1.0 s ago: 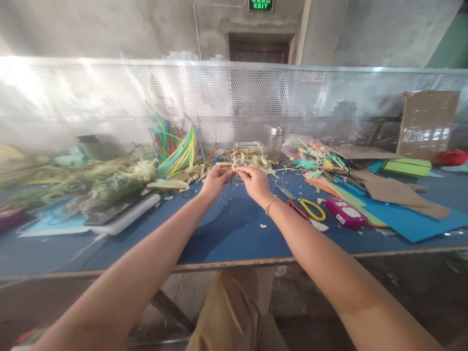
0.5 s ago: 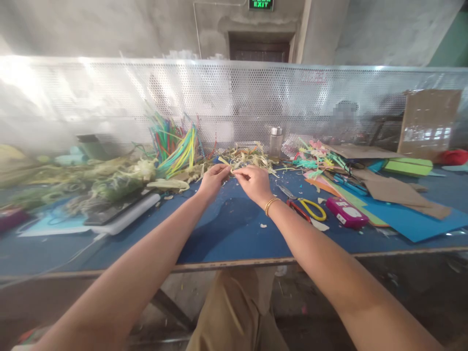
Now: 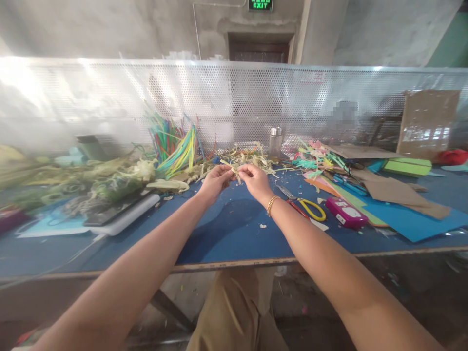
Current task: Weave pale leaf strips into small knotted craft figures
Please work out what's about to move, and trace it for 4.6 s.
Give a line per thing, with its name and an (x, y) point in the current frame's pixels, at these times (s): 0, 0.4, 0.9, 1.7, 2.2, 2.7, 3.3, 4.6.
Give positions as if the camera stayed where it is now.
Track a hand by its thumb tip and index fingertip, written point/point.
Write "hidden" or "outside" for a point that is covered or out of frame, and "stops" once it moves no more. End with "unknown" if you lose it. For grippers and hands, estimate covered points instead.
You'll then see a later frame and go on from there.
woven pale leaf figure: (235, 172) (235, 172) (234, 174) (232, 175) (233, 172) (236, 178) (231, 177) (231, 181)
left hand: (236, 172)/(233, 171) (236, 175)/(234, 172) (236, 174)/(231, 175) (234, 173)/(231, 173) (236, 178)/(231, 174) (237, 181)/(234, 177) (231, 178)/(228, 176) (231, 184)/(230, 181)
right hand: (240, 173)/(238, 174) (239, 174)/(240, 176) (237, 174)/(237, 175) (235, 176)/(234, 179) (237, 174)/(239, 177) (234, 176)/(239, 181) (234, 179)/(231, 179) (230, 176)/(233, 180)

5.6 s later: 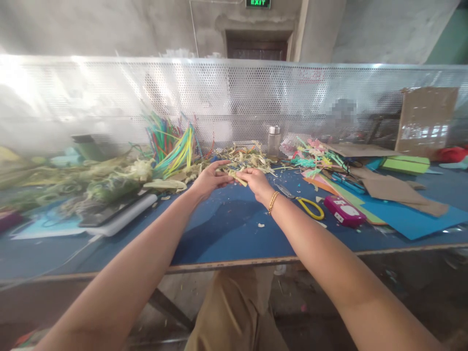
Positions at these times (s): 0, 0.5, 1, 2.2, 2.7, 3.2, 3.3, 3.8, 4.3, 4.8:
left hand: (235, 179)/(232, 163) (238, 179)/(238, 170) (235, 180)/(238, 169) (236, 179)/(237, 167) (238, 179)/(238, 172) (235, 175)/(236, 172) stops

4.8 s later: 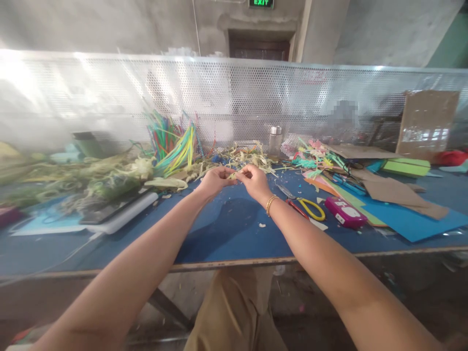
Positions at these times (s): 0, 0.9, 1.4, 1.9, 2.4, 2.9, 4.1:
left hand: (242, 184)/(236, 175) (235, 174)/(232, 171) (236, 176)/(233, 171) (238, 185)/(236, 181) (245, 185)/(240, 184) (240, 179)/(235, 180) (247, 180)/(245, 186)
right hand: (235, 173)/(240, 177) (241, 173)/(244, 167) (242, 166)/(241, 169) (235, 177)/(237, 176) (237, 174)/(237, 177) (235, 176)/(233, 176) (243, 168)/(247, 176)

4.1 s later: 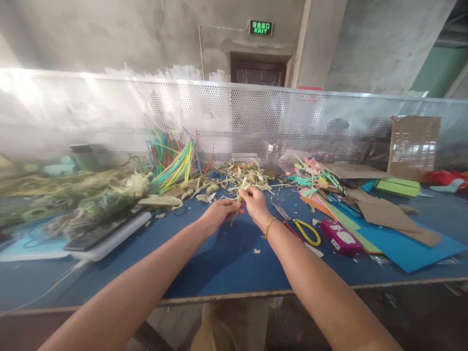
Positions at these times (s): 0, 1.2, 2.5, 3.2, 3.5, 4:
left hand: (244, 203)/(241, 208) (237, 199)/(234, 196) (234, 201)/(234, 204) (237, 198)/(237, 198) (237, 198)/(237, 201) (234, 199)/(231, 201)
right hand: (239, 189)/(244, 197) (236, 190)/(240, 195) (234, 190)/(238, 199) (237, 190)/(237, 196) stops

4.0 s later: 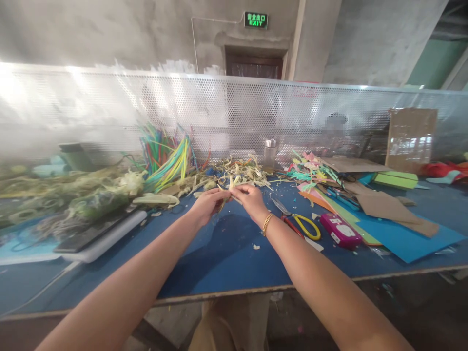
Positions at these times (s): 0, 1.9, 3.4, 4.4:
woven pale leaf figure: (230, 191) (225, 211) stops
narrow ragged husk strip: hidden hidden (243, 185) (217, 186)
left hand: (231, 195)/(229, 197) (197, 185)/(196, 187) (186, 181)/(185, 177) (200, 191)/(198, 193)
right hand: (231, 190)/(231, 192) (245, 188)/(244, 188) (250, 184)/(249, 185) (232, 193)/(229, 192)

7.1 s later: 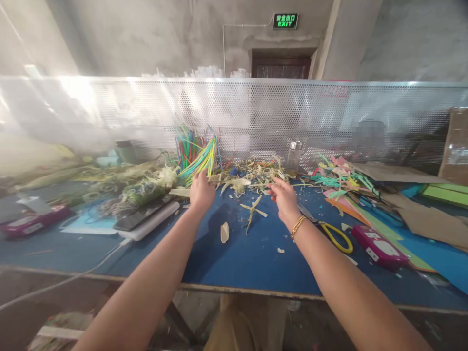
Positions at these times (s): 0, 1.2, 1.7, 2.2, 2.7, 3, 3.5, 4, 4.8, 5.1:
wide pale husk leaf: hidden (242, 196) (252, 189) (242, 189) (247, 190) (238, 182) (245, 188) (245, 184) (239, 185) (237, 185)
thin pale husk sliver: hidden hidden hidden (276, 180) (277, 179) (277, 182) (307, 209) stops
left hand: (214, 184)/(213, 172) (240, 183)/(235, 189) (241, 184)/(239, 190) (238, 185)/(235, 192) (245, 189)/(239, 196) (233, 183)/(230, 190) (243, 187)/(239, 194) (255, 198)/(250, 200) unknown
right hand: (273, 185)/(272, 178) (244, 201)/(248, 189) (261, 192)/(258, 195) (273, 183)/(276, 179) (278, 179)/(278, 185) (290, 176)/(289, 182) (252, 194)/(251, 197) (256, 191)/(259, 200) (318, 233)/(323, 230) (329, 240)/(325, 227)

